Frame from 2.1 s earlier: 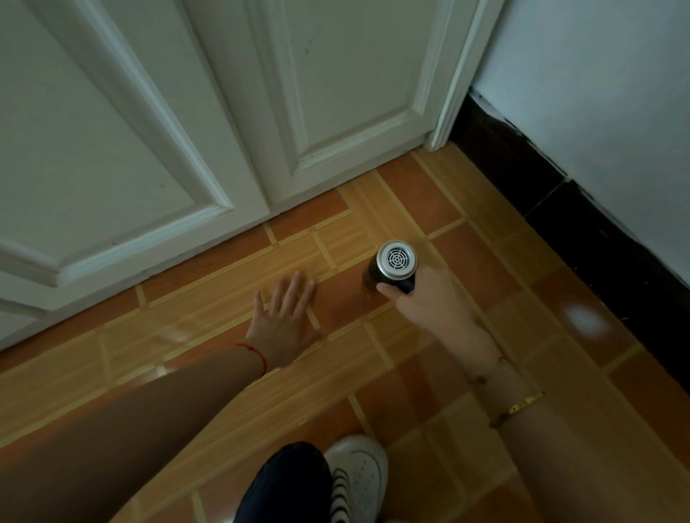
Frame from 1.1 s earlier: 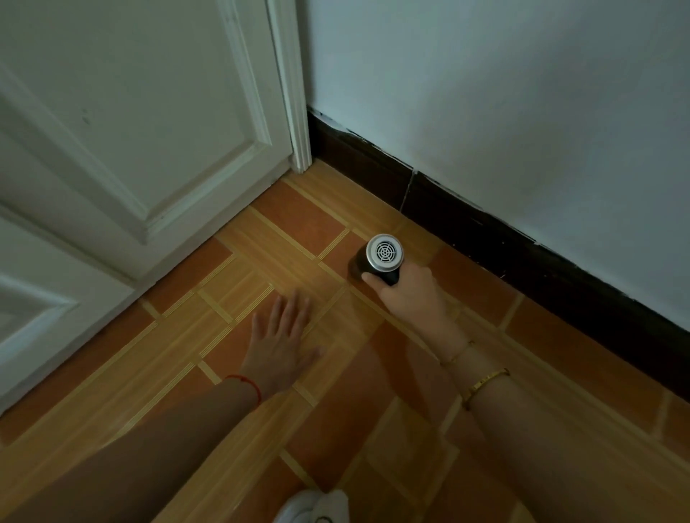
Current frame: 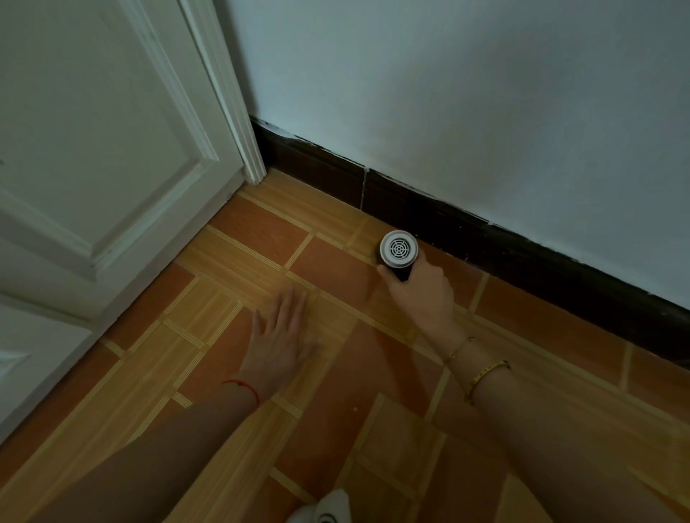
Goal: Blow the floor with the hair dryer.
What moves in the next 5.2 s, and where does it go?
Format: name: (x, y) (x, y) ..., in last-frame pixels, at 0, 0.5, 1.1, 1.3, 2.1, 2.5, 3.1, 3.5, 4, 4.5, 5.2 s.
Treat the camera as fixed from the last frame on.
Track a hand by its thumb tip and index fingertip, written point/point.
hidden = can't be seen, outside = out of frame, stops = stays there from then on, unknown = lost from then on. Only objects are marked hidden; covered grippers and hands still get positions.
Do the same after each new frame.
black handheld hair dryer: (398, 252) (463, 263) (488, 264) (463, 253) (319, 202) (272, 189) (270, 227) (313, 290) (435, 274) (529, 309) outside
left hand: (322, 336)/(302, 291) (368, 335)/(350, 286) (392, 344)/(375, 290) (371, 337)/(353, 288) (282, 299)/(260, 262) (260, 300)/(237, 264) (254, 316)/(235, 280) (270, 319)/(257, 282) (383, 325)/(380, 279) (461, 343)/(465, 296) (571, 373)/(580, 326)
right hand: (379, 263)/(410, 247) (441, 272)/(472, 262) (468, 274)/(497, 264) (442, 262)/(470, 249) (313, 216)/(331, 184) (265, 204)/(279, 175) (260, 250)/(270, 232) (305, 314)/(314, 294) (426, 285)/(450, 253) (524, 319)/(559, 291) (672, 382)/outside

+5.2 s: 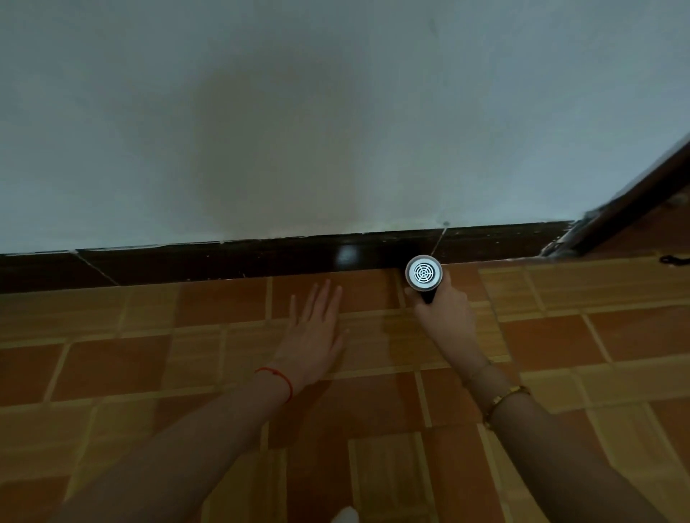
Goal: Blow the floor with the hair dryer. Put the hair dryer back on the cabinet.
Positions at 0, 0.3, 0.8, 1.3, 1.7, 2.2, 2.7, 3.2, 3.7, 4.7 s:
black handheld hair dryer: (424, 275) (465, 265) (501, 262) (514, 263) (459, 265) (319, 267) (222, 284) (228, 273) (184, 155) hidden
left hand: (347, 326)/(336, 285) (391, 317)/(383, 276) (418, 317)/(411, 279) (424, 309)/(416, 271) (407, 270)/(388, 265) (241, 255)/(261, 254) (119, 286)/(158, 272) (138, 272)/(168, 266) (38, 140)/(108, 160) unknown
right hand: (407, 289)/(432, 270) (445, 278)/(471, 267) (482, 272)/(507, 265) (496, 272)/(527, 267) (453, 266)/(447, 280) (315, 257)/(308, 300) (211, 275)/(216, 326) (218, 269)/(228, 314) (173, 137)/(186, 212) unknown

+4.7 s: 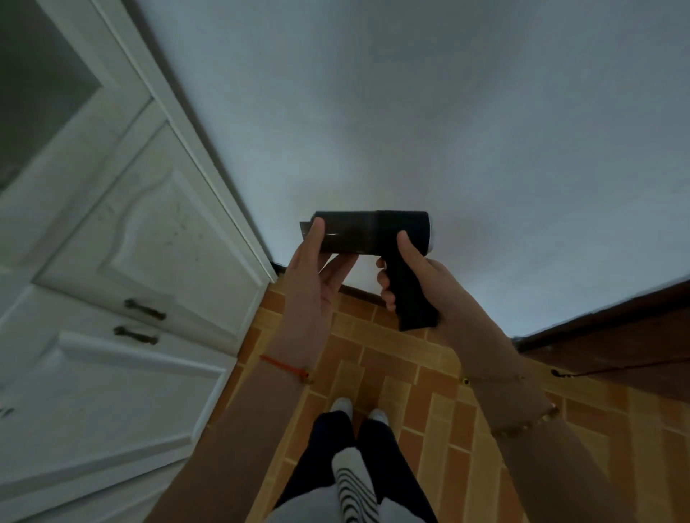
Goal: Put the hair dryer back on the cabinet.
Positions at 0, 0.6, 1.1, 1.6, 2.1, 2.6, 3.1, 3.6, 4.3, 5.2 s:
black handheld hair dryer: (387, 240) (271, 297) outside outside hidden outside outside outside outside outside
left hand: (323, 228)/(331, 222) (158, 298)/(192, 283) outside unknown
right hand: (395, 237)/(374, 266) (268, 307)/(265, 338) outside outside unknown

